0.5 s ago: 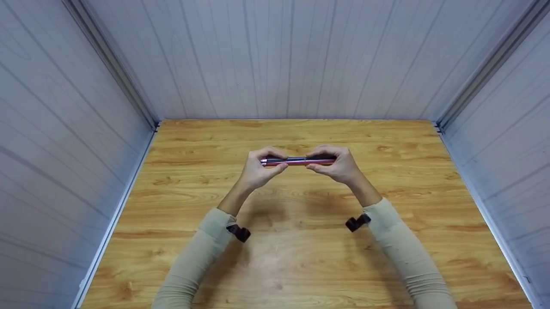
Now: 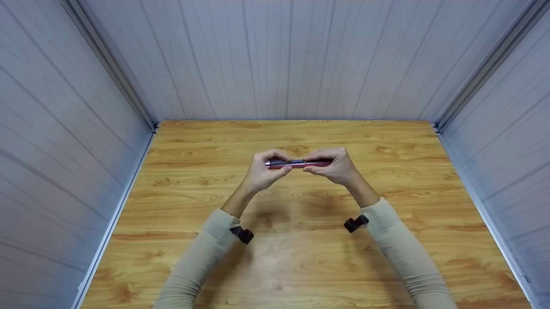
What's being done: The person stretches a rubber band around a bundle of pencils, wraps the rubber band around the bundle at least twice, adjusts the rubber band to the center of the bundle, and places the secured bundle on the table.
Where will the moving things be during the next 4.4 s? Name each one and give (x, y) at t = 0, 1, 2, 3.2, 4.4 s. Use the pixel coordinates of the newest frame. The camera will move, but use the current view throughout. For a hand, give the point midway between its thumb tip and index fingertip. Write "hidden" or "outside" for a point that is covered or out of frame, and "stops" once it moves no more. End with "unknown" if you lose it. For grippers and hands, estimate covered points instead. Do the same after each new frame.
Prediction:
bundle of colored pens: (298, 163) (296, 164) (296, 163) (297, 174) (296, 179)
left hand: (289, 162) (286, 162) (282, 161) (280, 175) (278, 178)
right hand: (302, 163) (301, 163) (308, 163) (307, 172) (308, 177)

